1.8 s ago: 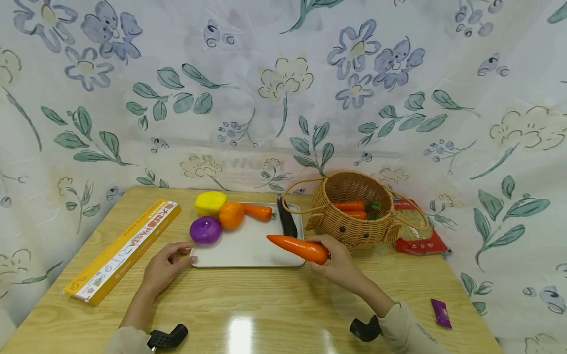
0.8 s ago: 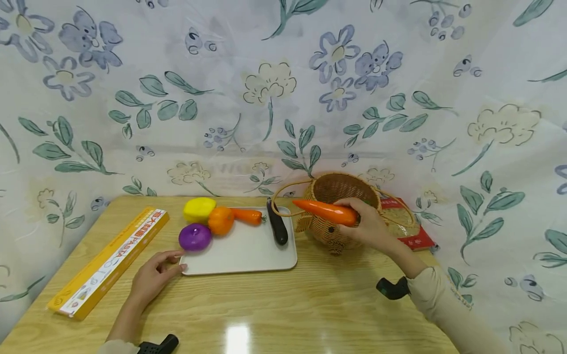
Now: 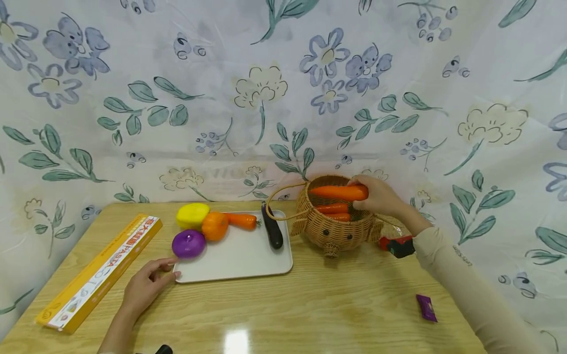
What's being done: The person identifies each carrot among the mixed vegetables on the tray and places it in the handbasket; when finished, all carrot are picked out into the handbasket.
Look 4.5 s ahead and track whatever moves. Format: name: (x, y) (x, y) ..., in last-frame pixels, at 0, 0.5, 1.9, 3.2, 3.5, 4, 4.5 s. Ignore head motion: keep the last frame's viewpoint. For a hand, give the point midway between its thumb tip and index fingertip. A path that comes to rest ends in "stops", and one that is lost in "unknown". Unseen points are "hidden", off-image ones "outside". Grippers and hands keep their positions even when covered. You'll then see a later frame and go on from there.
orange toy carrot: (341, 193) (339, 186) (326, 195) (329, 209) stops
right hand: (346, 196) (342, 189) (327, 194) (331, 203) (329, 201) (324, 192) (331, 183)

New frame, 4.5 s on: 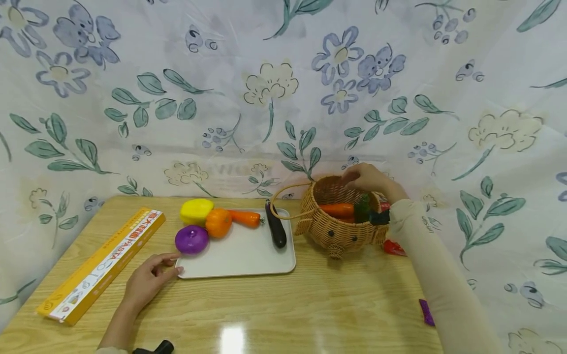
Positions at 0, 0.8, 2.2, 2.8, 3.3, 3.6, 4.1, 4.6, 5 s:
orange toy carrot: (244, 218) (244, 218) (240, 215) (243, 218) (245, 220) (251, 223) (262, 227) (272, 239) (279, 241)
right hand: (338, 184) (304, 192) (238, 215) (244, 221) (245, 227) (250, 227) (260, 235) (272, 246) (282, 249)

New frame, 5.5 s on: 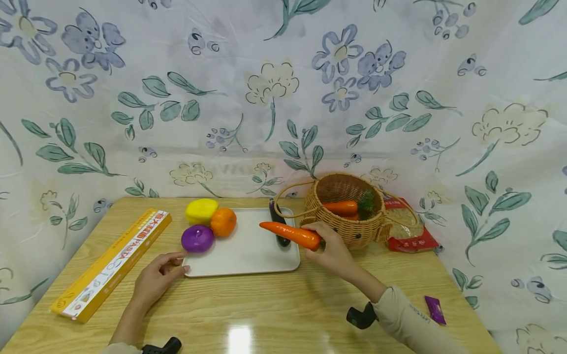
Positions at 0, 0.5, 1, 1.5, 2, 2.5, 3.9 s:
orange toy carrot: (292, 234) (310, 212) (328, 194) (347, 181) (350, 186) (345, 199) (338, 206)
right hand: (297, 240) (313, 216) (332, 198) (350, 185) (355, 188) (348, 198) (345, 211)

